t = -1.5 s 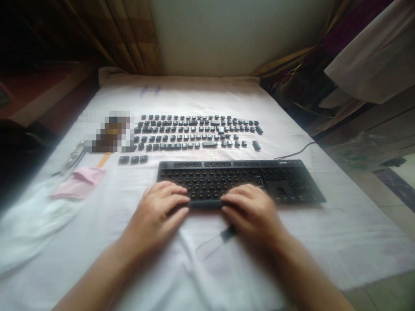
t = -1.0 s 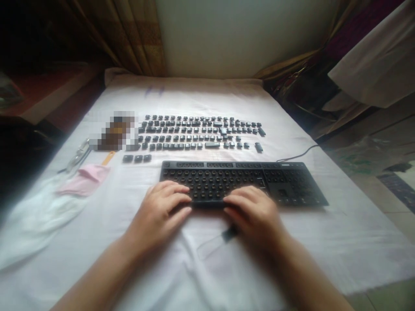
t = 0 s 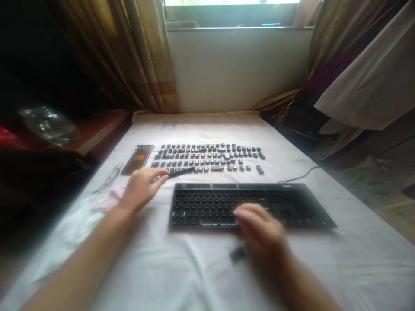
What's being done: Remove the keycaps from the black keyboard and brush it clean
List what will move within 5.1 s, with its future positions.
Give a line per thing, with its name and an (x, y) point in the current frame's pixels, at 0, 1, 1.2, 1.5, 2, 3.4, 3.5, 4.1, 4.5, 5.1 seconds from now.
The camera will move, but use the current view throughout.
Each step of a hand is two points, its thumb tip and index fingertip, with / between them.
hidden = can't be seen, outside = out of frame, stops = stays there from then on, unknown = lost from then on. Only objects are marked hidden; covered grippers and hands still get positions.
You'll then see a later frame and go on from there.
black spacebar keycap: (178, 173) (183, 178) stops
wire keycap puller: (237, 255) (237, 255) (237, 255) (237, 254) (247, 250) (279, 210) (278, 211) (259, 232) (253, 227) (249, 228)
left hand: (166, 176)/(168, 175) (173, 178)/(180, 178) (174, 179)/(181, 178) (176, 179)/(182, 179) (177, 179)/(180, 180) (201, 231)/(207, 194) (198, 230)/(207, 196) (188, 240)/(193, 205) (185, 233)/(192, 210) (184, 230)/(193, 210)
right hand: (243, 218)/(234, 215) (252, 233)/(241, 230) (254, 246)/(241, 241) (251, 246)/(243, 248) (260, 243)/(253, 251) (267, 208)/(256, 210) (265, 210)/(260, 210) (244, 228)/(244, 231) (242, 223)/(238, 225) (239, 225)/(234, 227)

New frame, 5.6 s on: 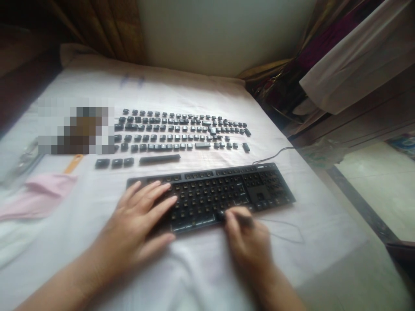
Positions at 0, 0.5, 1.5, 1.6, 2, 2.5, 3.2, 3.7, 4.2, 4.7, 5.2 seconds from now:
wire keycap puller: (244, 220) (249, 223) (216, 250) (214, 249) (205, 252) (205, 218) hidden hidden (193, 222) (193, 222) (193, 228)
small black keycap: (220, 216) (222, 215) (187, 234) (184, 233) (179, 227) (173, 218) (171, 225) (169, 227) (192, 158) (188, 158) (188, 157)
left hand: (169, 228)/(176, 199) (170, 231)/(174, 195) (181, 235)/(179, 238) (180, 233)/(177, 237) (177, 227)/(173, 235) (168, 221)/(172, 219) (166, 225)/(168, 233) (165, 225)/(165, 237) (133, 197)/(138, 205) (136, 193)/(139, 203) (136, 193)/(139, 204)
right hand: (231, 214)/(225, 217) (235, 217)/(229, 218) (197, 246)/(189, 247) (196, 243)/(187, 245) (192, 240)/(180, 234) (220, 203)/(211, 206) (182, 225)/(170, 223) (171, 232)/(170, 228) (194, 161)/(192, 157) (189, 161)/(187, 157) (200, 204)/(195, 194)

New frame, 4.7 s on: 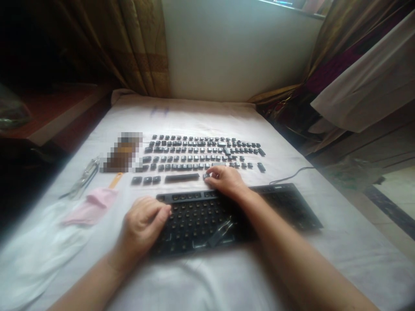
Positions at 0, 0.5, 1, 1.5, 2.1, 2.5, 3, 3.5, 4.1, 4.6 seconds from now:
wire keycap puller: (215, 238) (215, 245) (215, 251) (296, 219) (279, 227) (277, 228) (278, 235) (277, 235) (281, 235) (292, 240)
small black keycap: hidden hidden hidden (250, 232) (250, 232) (250, 232) (250, 232) (250, 232) (252, 231) (258, 232)
left hand: (166, 208)/(167, 217) (166, 207)/(167, 218) (167, 207)/(167, 216) (170, 210)/(171, 211) (179, 215)/(181, 201) (180, 216)/(182, 202) (180, 217)/(183, 203) (181, 217)/(183, 200) (183, 217)/(183, 198) (186, 219)/(184, 199)
right hand: (207, 179)/(205, 176) (220, 222)/(215, 211) (232, 237)/(224, 248) (273, 216)/(274, 220) (262, 226)/(259, 232) (261, 226)/(257, 234) (263, 229)/(258, 236) (261, 231)/(256, 237) (263, 229)/(257, 233) (274, 226)/(264, 228)

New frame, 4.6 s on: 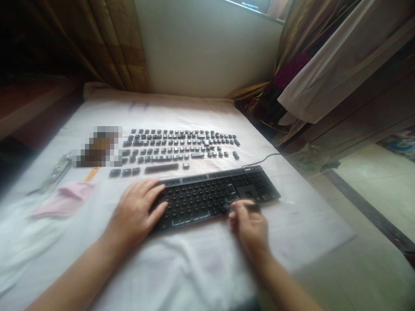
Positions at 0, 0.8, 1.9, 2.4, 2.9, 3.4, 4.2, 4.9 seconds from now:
wire keycap puller: (252, 208) (222, 220) hidden (195, 212) (195, 212) (195, 212) (195, 215) (262, 190)
small black keycap: (229, 208) (197, 211) (170, 205) (195, 170) (195, 166) stops
left hand: (164, 203)/(163, 187) (196, 217)/(191, 226) (173, 205)/(166, 221) (154, 194)/(156, 203) (141, 187)/(143, 194) (142, 187)/(144, 193) (142, 188)/(145, 194) (194, 217)/(193, 190)
right hand: (239, 199)/(235, 205) (207, 214)/(200, 216) (191, 207)/(178, 195) (197, 175)/(194, 170) (196, 169)/(195, 164) (201, 166)/(197, 163) (205, 205)/(202, 209) (249, 191)/(245, 194)

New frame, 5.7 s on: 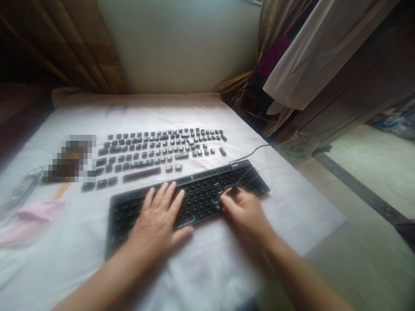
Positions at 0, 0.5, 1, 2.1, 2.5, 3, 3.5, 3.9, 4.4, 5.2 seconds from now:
wire keycap puller: (232, 192) (232, 192) (233, 197) (233, 197) (235, 198) (234, 198) (235, 203) (238, 209) (218, 211) (190, 207)
small black keycap: (218, 206) (218, 206) (218, 206) (218, 206) (218, 206) (218, 206) (218, 206) (217, 205) (197, 211) (162, 201)
left hand: (188, 225)/(182, 191) (192, 224)/(183, 192) (189, 224)/(183, 191) (191, 222)/(183, 192) (193, 222)/(183, 191) (193, 223)/(183, 192) (194, 224)/(184, 192) (192, 222)/(184, 191) (189, 225)/(187, 211) (162, 203)/(164, 197)
right hand: (222, 195)/(222, 204) (219, 195)/(220, 202) (220, 200)/(219, 205) (219, 193)/(222, 206) (224, 191)/(225, 203) (223, 199)/(220, 201) (222, 200)/(220, 207) (223, 202)/(223, 204) (205, 210)/(199, 212) (201, 197)/(194, 199)

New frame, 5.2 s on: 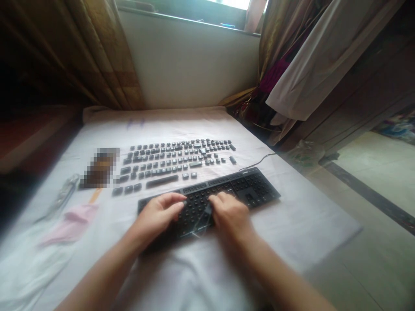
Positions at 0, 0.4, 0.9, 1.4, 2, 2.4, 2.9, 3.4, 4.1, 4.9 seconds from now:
black keyboard: (211, 204) (211, 204) (211, 204) (211, 204) (211, 204) (211, 204) (211, 204) (206, 209) (199, 215) (199, 215)
wire keycap puller: (208, 211) (206, 212) (202, 215) (202, 215) (203, 214) (199, 217) (285, 167) (285, 178) (251, 201) (253, 205)
small black keycap: (184, 204) (192, 205) (206, 173) (202, 174) stops
left hand: (186, 205)/(185, 201) (193, 210)/(188, 208) (179, 198)/(180, 197) (175, 196)/(178, 197) (175, 197)/(178, 198) (177, 199)/(180, 199) (178, 199)/(177, 187) (165, 205)/(162, 193) (228, 210)/(230, 212) (212, 229)/(212, 208)
right hand: (218, 201)/(211, 204) (200, 206)/(191, 199) (208, 176)/(205, 171) (203, 177)/(200, 173) (214, 209)/(201, 210) (208, 211)/(206, 216) (272, 169)/(273, 170) (271, 182)/(271, 179) (235, 209)/(230, 201) (239, 205)/(241, 207)

